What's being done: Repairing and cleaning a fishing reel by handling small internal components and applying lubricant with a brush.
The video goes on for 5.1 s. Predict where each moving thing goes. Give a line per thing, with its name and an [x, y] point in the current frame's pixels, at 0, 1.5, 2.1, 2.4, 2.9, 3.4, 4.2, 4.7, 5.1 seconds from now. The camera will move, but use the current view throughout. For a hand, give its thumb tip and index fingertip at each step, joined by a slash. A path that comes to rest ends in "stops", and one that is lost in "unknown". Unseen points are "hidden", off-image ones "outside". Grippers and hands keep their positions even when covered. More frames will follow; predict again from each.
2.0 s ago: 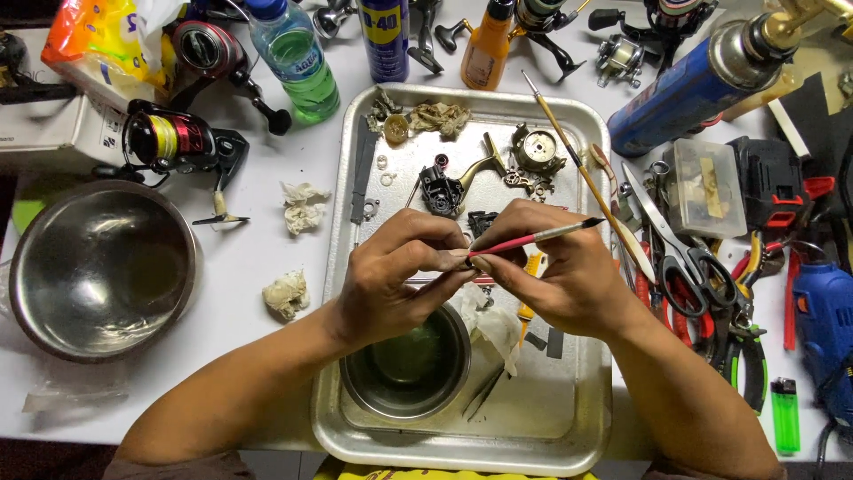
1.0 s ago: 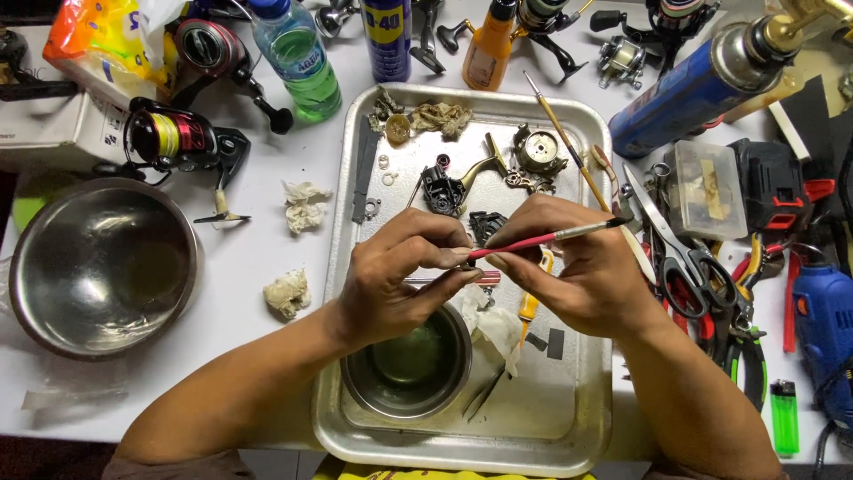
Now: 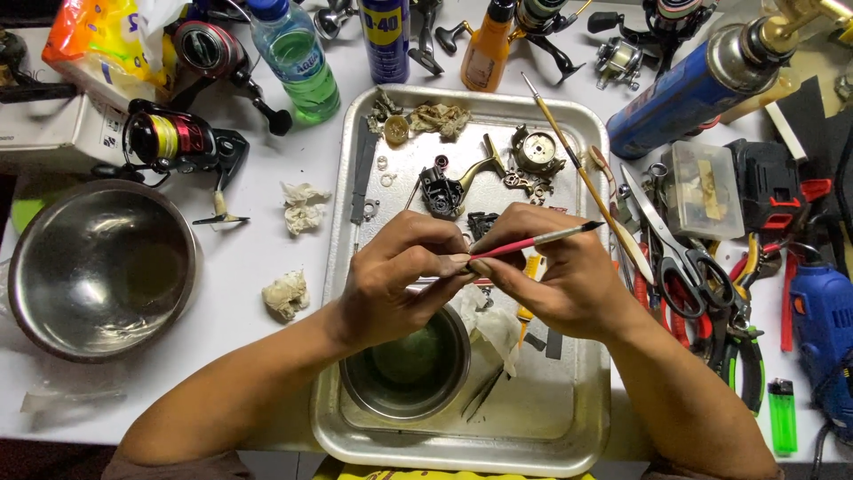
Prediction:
red-handled paintbrush: [528, 241] [532, 244] [542, 242] [542, 244] [530, 243] [531, 245] [626, 210] [572, 228] [539, 229]
left hand: [472, 268]/[460, 274] [472, 268]/[458, 272] [471, 268]/[457, 272] [473, 271]/[460, 271] [471, 268]/[460, 271] [471, 268]/[463, 276] [473, 294]/[467, 260] [478, 295]/[466, 260] [472, 286]/[455, 250]
right hand: [476, 259]/[473, 254] [481, 259]/[477, 251] [486, 259]/[484, 249] [486, 259]/[481, 251] [478, 261]/[477, 255] [476, 262]/[475, 256] [575, 236]/[571, 219] [550, 252]/[544, 242] [520, 260]/[504, 253]

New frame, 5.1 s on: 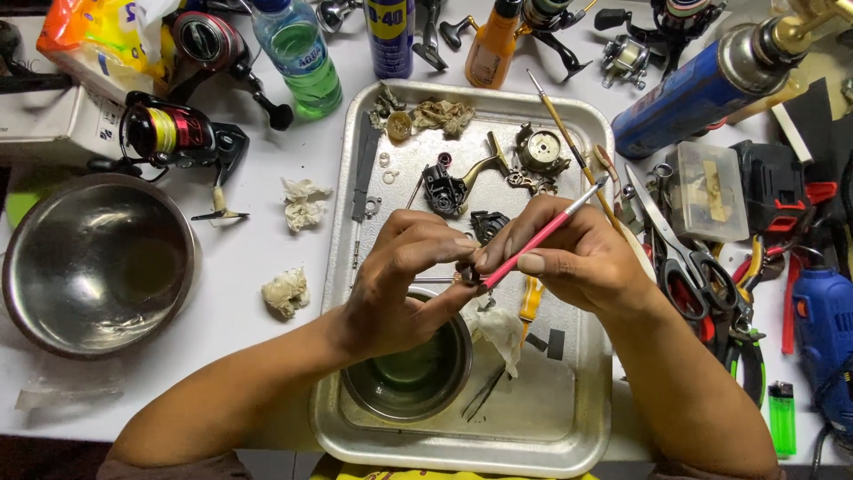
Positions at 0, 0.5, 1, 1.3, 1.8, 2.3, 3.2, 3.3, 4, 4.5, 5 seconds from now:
red-handled paintbrush: [546, 231] [551, 234] [622, 228] [579, 256] [565, 267] [567, 293] [571, 312] [583, 315] [568, 298] [555, 281] [548, 280]
left hand: [476, 287]/[460, 251] [483, 297]/[482, 253] [484, 292]/[470, 259] [486, 292]/[475, 258] [481, 293]/[475, 263] [479, 311]/[475, 280] [478, 315]/[473, 284] [476, 314]/[474, 282] [473, 312]/[471, 280] [472, 301]/[468, 270] [471, 298]/[466, 267]
right hand: [527, 262]/[511, 254] [523, 271]/[518, 258] [567, 258]/[566, 236] [533, 273]/[531, 260] [511, 280]/[508, 264] [516, 298]/[496, 284] [530, 304]/[497, 294] [538, 309]/[508, 297] [520, 304]/[501, 288] [503, 285]/[500, 272] [499, 289]/[492, 270]

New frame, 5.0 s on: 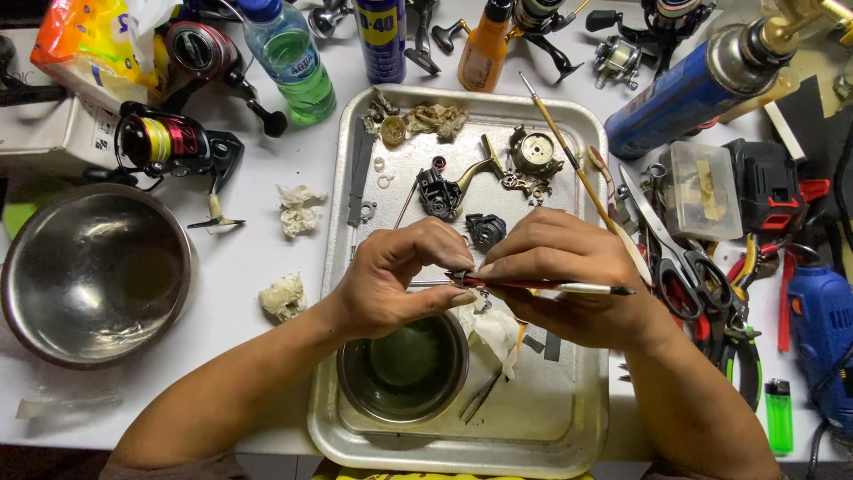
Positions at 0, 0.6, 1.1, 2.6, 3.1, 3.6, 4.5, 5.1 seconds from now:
red-handled paintbrush: [540, 284] [544, 274] [545, 262] [537, 262] [553, 262] [552, 264] [547, 258] [554, 259]
right hand: [491, 294]/[484, 275] [489, 288]/[491, 276] [493, 282]/[488, 266] [477, 278]/[485, 271] [496, 276]/[501, 270] [494, 281]/[499, 275] [491, 273]/[502, 268] [496, 276]/[504, 269]

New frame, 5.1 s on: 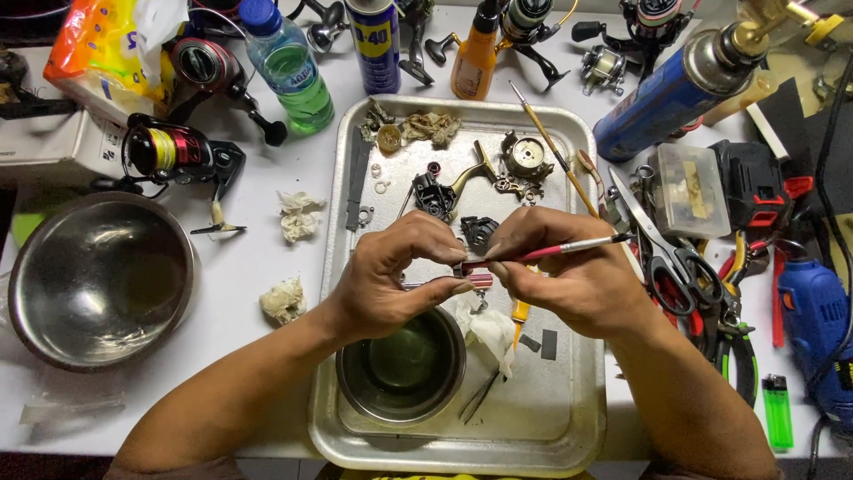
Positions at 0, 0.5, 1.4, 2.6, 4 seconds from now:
red-handled paintbrush: [544, 252] [526, 257] [525, 256] [531, 251] [542, 249]
right hand: [489, 270]/[496, 263] [476, 277]/[483, 270] [476, 274]/[480, 269] [474, 270]/[479, 261] [492, 262]/[495, 261]

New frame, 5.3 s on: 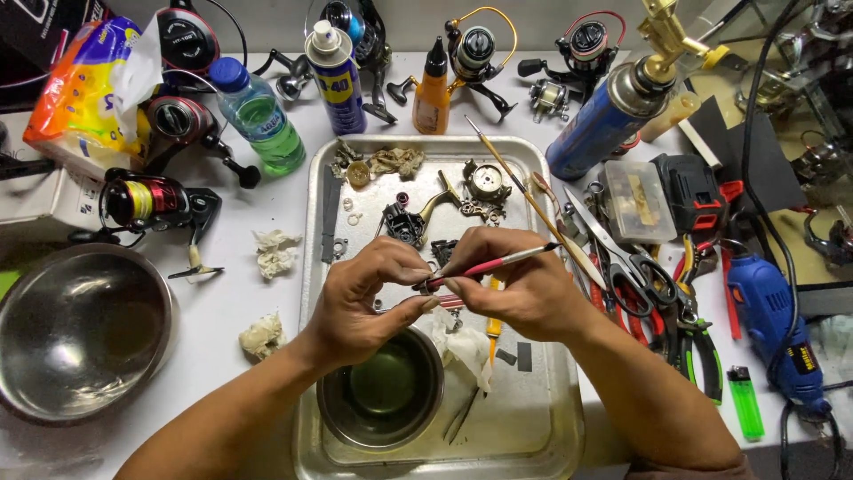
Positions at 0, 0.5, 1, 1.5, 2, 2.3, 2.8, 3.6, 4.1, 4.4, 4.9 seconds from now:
red-handled paintbrush: [490, 264] [491, 264] [477, 268] [490, 262] [493, 260] [493, 262] [478, 269] [499, 260] [495, 259] [493, 262] [554, 236]
right hand: [447, 286]/[446, 280] [447, 284]/[448, 277] [432, 288]/[434, 281] [445, 283]/[448, 274] [449, 282]/[453, 274] [445, 283]/[449, 274] [433, 290]/[434, 282] [454, 280]/[457, 271] [447, 281]/[454, 273] [446, 284]/[453, 276] [500, 250]/[505, 240]

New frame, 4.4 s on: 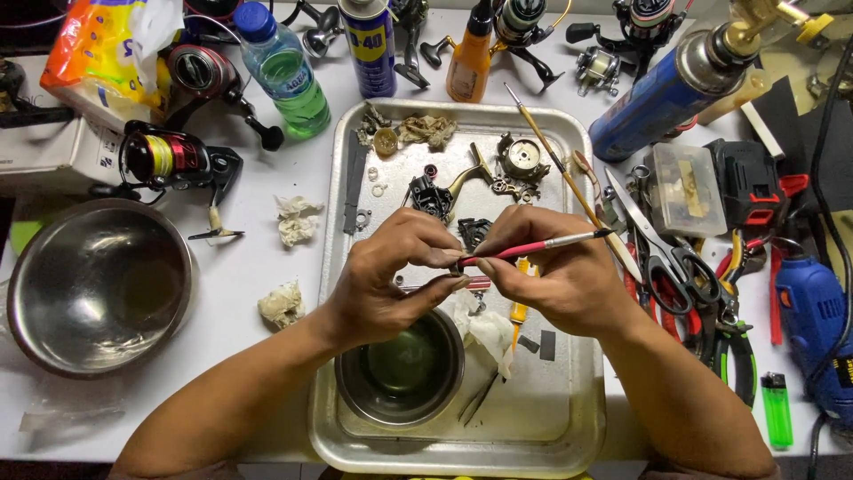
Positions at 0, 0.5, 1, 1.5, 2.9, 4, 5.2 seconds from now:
red-handled paintbrush: [532, 247] [604, 222] [599, 242] [534, 256] [526, 242] [533, 239] [509, 245]
small dark ring-shaped reel bearing: [457, 267] [451, 260] [453, 276] [459, 273] [453, 257] [453, 257] [439, 247]
left hand: [462, 279]/[451, 269] [455, 279]/[449, 251] [456, 295]/[453, 266] [460, 281]/[449, 274] [456, 266]/[453, 250] [458, 269]/[452, 255] [449, 253]/[446, 239]
right hand: [478, 267]/[486, 259] [541, 234]/[547, 223] [545, 267]/[545, 248] [480, 271]/[484, 265] [471, 253]/[469, 242] [480, 251]/[485, 245] [473, 247]/[464, 239]

